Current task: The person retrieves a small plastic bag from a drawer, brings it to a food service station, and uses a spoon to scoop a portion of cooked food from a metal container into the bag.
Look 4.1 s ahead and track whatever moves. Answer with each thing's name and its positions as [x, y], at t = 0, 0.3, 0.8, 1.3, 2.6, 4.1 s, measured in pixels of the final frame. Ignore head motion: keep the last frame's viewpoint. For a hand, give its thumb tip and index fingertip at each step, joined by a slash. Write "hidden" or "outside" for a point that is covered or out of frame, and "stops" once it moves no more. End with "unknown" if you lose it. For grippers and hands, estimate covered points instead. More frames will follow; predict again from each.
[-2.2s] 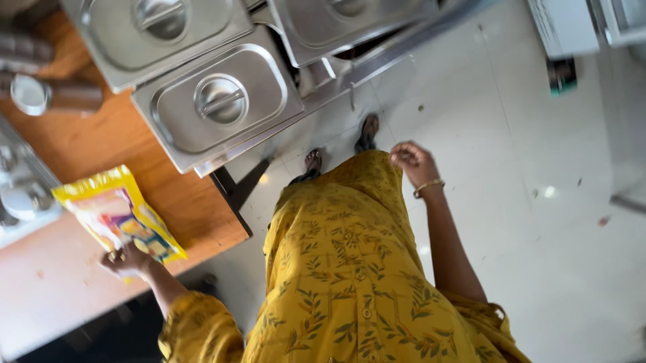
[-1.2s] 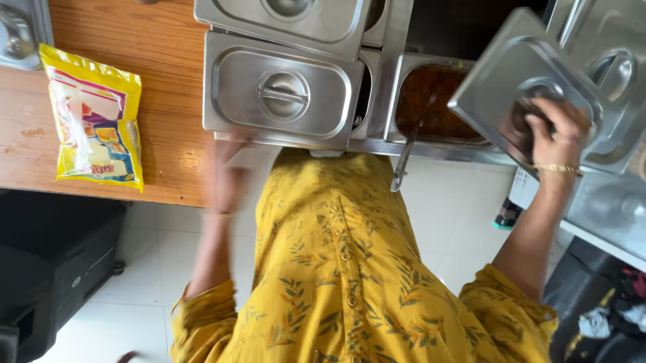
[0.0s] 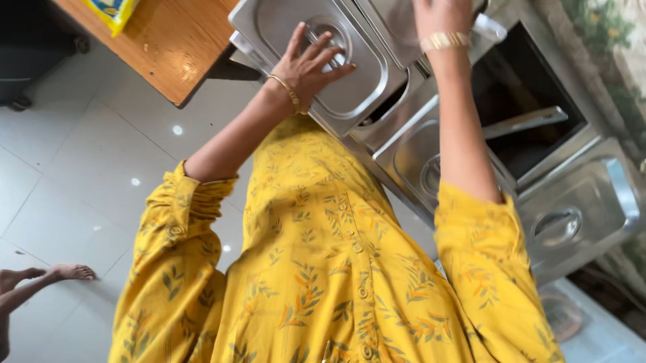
rectangular steel pan lid: [321, 50] [378, 64] [534, 165] [529, 207] [514, 202] [514, 202]
rectangular steel pan lid: [402, 22] [491, 132] [607, 275] [564, 240] [486, 226] [486, 226]
left hand: [306, 107]/[361, 64] [326, 100]/[400, 89] [479, 149]/[516, 129] [541, 190]/[530, 154] [106, 3]/outside outside

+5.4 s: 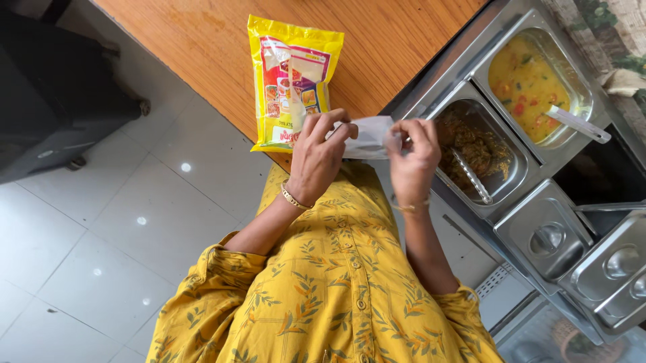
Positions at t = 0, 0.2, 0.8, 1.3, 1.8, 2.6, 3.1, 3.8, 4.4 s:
small translucent plastic bag: [367, 137] [381, 148] [423, 143] [456, 197] [435, 197] [461, 168] [492, 211] [465, 183] [365, 166]
left hand: [341, 140]/[350, 133] [349, 144]/[357, 133] [404, 191]/[426, 177] [425, 227]/[450, 216] [411, 221]/[433, 209] [441, 208]/[453, 203] [467, 214]/[477, 212] [444, 189]/[465, 175] [344, 184]/[360, 151]
right hand: [386, 131]/[391, 128] [413, 154]/[410, 138] [454, 175]/[468, 179] [589, 350]/[636, 339] outside [585, 358]/[634, 350] [490, 213]/[511, 204] [478, 209]/[495, 208] [445, 84]/[439, 78]

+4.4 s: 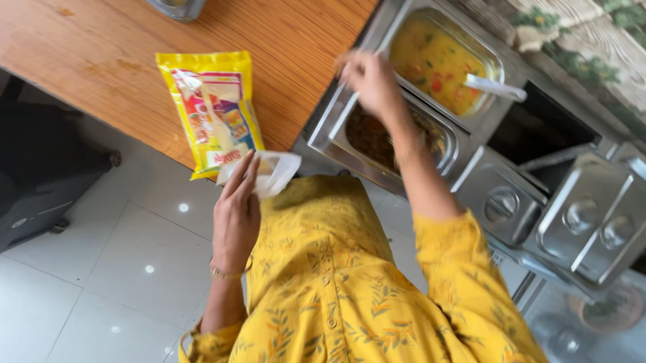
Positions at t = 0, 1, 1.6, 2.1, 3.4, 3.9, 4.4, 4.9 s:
steel serving spoon with patterned handle: [407, 157] [407, 157] [405, 153] [403, 140] [431, 150] [410, 152] [399, 145] [394, 146]
small translucent plastic bag: [268, 171] [265, 167] [311, 155] [308, 157] [316, 150] [327, 123] [337, 120] [340, 121]
left hand: [252, 193]/[257, 158] [254, 175]/[261, 148] [290, 167]/[305, 135] [288, 174]/[296, 140] [293, 168]/[305, 135] [321, 149]/[331, 113] [340, 152]/[343, 114] [335, 145]/[339, 110]
right hand: [353, 78]/[347, 73] [281, 173]/[279, 167] [413, 162]/[417, 158] [409, 154]/[410, 144] [446, 167]/[439, 163] [412, 163]/[414, 157] [407, 156]/[405, 147] [404, 150]/[404, 145]

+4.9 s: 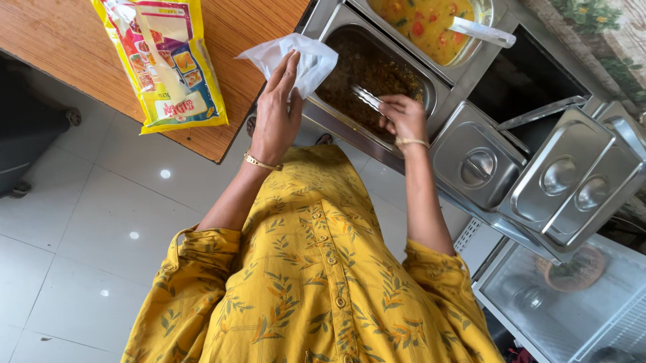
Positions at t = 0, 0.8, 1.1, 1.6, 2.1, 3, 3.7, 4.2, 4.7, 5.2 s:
steel serving spoon with patterned handle: [368, 99] [383, 109] [407, 106] [364, 94] [402, 112] [414, 121] hidden hidden [411, 137] [411, 137]
small translucent plastic bag: [298, 61] [332, 54] [338, 63] [326, 52] [322, 48] [323, 69] [344, 104] [343, 134] [349, 112] [373, 104]
left hand: [294, 91]/[294, 46] [346, 97]/[336, 30] [346, 95]/[331, 30] [330, 89]/[304, 13] [328, 81]/[305, 6] [316, 95]/[305, 43] [295, 111]/[302, 87] [353, 149]/[345, 79] [366, 133]/[365, 138] [384, 131]/[383, 84]
right hand: [378, 103]/[379, 97] [395, 143]/[399, 132] [419, 149]/[426, 138] [369, 99]/[368, 94] [425, 142]/[425, 132] [423, 135]/[425, 126] [378, 106]/[378, 93] [348, 156]/[355, 119] [387, 135]/[396, 90] [428, 85]/[438, 63]

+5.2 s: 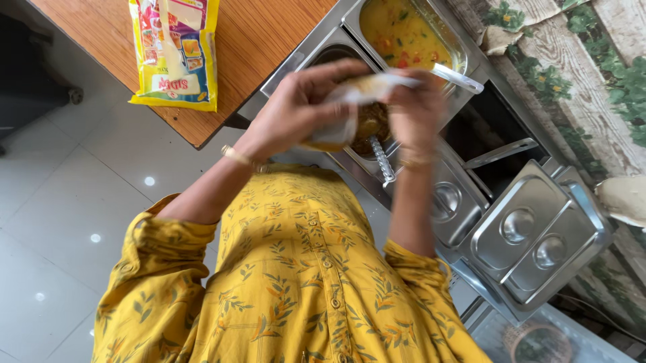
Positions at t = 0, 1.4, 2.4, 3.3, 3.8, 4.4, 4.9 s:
small translucent plastic bag: [348, 109] [266, 86] [258, 107] outside stops
small translucent plastic bag: hidden hidden hidden hidden [175, 15] [226, 45] [270, 112]
left hand: [346, 114]/[352, 73] [223, 77]/[194, 34] [210, 67]/[181, 17] [156, 71]/[135, 17] [171, 54]/[141, 17] [196, 55]/[190, 32] [257, 103]/[275, 74]
right hand: [394, 90]/[405, 73] [232, 63]/[222, 36] [215, 63]/[209, 48] [149, 45]/[143, 26] [205, 14]/[203, 4] [295, 21]/[270, 17] [283, 109]/[285, 98]

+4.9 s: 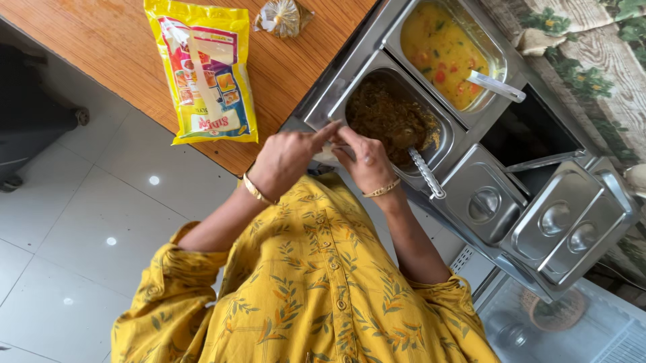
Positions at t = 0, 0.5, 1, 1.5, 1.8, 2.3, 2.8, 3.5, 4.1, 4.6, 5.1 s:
steel serving spoon with patterned handle: [424, 170] [424, 170] [424, 170] [424, 170] [424, 170] [421, 163] [397, 141] [400, 141] [407, 146] [420, 144] [395, 136]
small translucent plastic bag: [326, 151] [372, 159] [384, 171] [396, 131] [385, 123] [348, 92] [360, 89] [371, 69] [398, 95] [383, 88] [382, 80]
left hand: [315, 147]/[333, 118] [356, 164]/[337, 156] [356, 178]/[367, 161] [358, 158]/[372, 148] [363, 151]/[387, 141] [310, 99]/[342, 77] [338, 114]/[355, 74] [352, 99]/[369, 55] [392, 127]/[398, 63] [379, 112]/[379, 55] [377, 107]/[377, 42]
right hand: [335, 144]/[335, 133] [380, 153]/[406, 133] [420, 181]/[419, 174] [407, 169]/[414, 167] [407, 159]/[424, 149] [424, 175]/[441, 173] [401, 147]/[399, 140] [424, 165]/[419, 155] [416, 182]/[423, 171] [434, 156]/[433, 151] [418, 152]/[414, 146]

